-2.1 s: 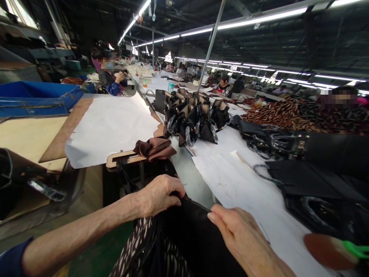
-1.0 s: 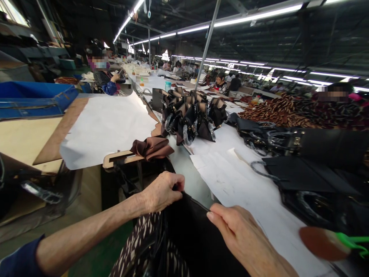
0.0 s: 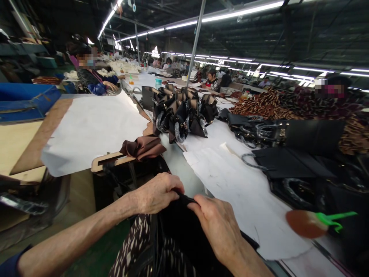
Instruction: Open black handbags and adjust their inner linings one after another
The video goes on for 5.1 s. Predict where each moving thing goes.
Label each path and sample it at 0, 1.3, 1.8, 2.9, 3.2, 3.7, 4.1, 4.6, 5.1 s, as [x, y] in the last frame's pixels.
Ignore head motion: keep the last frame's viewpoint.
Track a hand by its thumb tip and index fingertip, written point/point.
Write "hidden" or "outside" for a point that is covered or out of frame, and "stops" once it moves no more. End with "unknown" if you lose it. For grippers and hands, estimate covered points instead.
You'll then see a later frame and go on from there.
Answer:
black handbag with plastic-wrapped handles: [183, 239] [179, 236] [179, 233] [179, 231] [182, 233] [183, 230] [184, 220] [169, 208] [165, 244]
left hand: [175, 198]/[183, 200] [167, 210]/[179, 194] [172, 197]/[176, 196] [178, 195]/[181, 199] [180, 197]/[181, 200] [188, 197]/[191, 195] [172, 205]/[174, 179] [159, 177]/[176, 173] [172, 215]/[182, 205]
right hand: [192, 203]/[196, 213] [188, 200]/[194, 213] [189, 200]/[194, 212] [193, 198]/[200, 212] [193, 197]/[198, 207] [188, 196]/[194, 204] [192, 181]/[196, 188] [184, 172]/[189, 178] [188, 207]/[200, 218]

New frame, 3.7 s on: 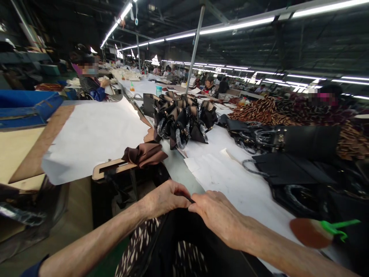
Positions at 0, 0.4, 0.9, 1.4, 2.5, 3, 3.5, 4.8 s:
black handbag with plastic-wrapped handles: [187, 240] [188, 229] [172, 217] [169, 256] [159, 252] [162, 258] [154, 258] [159, 255]
left hand: [192, 206]/[194, 203] [176, 214]/[177, 187] [161, 184]/[178, 181] [176, 225]/[185, 214] [168, 208]/[164, 217] [164, 223]/[168, 217] [150, 218]/[157, 215] [155, 214]/[157, 218]
right hand: [192, 204]/[197, 213] [195, 188]/[199, 196] [187, 179]/[192, 186] [192, 216]/[204, 228] [175, 212]/[180, 214] [176, 214]/[183, 223] [172, 214]/[184, 218] [174, 216]/[175, 222]

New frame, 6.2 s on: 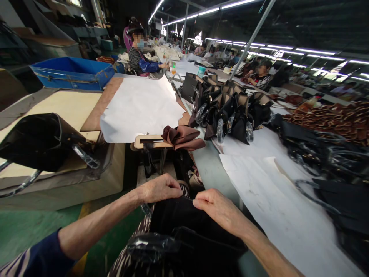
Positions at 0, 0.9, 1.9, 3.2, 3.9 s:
left hand: [183, 194]/[176, 202] [181, 199]/[182, 201] [172, 203]/[178, 194] [172, 200]/[175, 203] [157, 210]/[165, 196]
right hand: [197, 203]/[209, 208] [192, 201]/[205, 209] [189, 201]/[197, 210] [182, 203]/[188, 211] [178, 198]/[185, 209]

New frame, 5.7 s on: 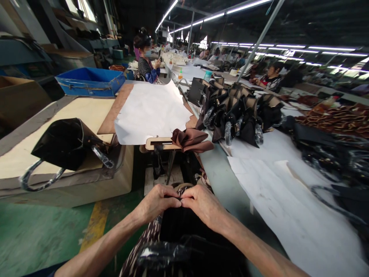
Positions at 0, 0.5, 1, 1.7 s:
black handbag with plastic-wrapped handles: [193, 244] [198, 242] [202, 243] [207, 245]
left hand: [180, 203]/[181, 206] [183, 201]/[186, 203] [186, 199]/[184, 208] [200, 202]/[199, 210]
right hand: [185, 202]/[190, 212] [196, 204]/[208, 210] [215, 204]/[227, 215] [219, 201]/[218, 213]

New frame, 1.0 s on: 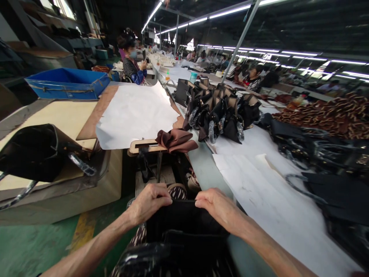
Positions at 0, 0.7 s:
left hand: [170, 200]/[168, 209] [184, 201]/[183, 209]
right hand: [198, 202]/[208, 210] [201, 198]/[201, 210]

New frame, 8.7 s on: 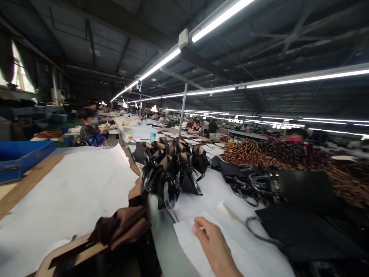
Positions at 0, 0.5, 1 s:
right hand: [195, 227]/[193, 227] [195, 177]/[194, 167] [190, 176]/[191, 171]

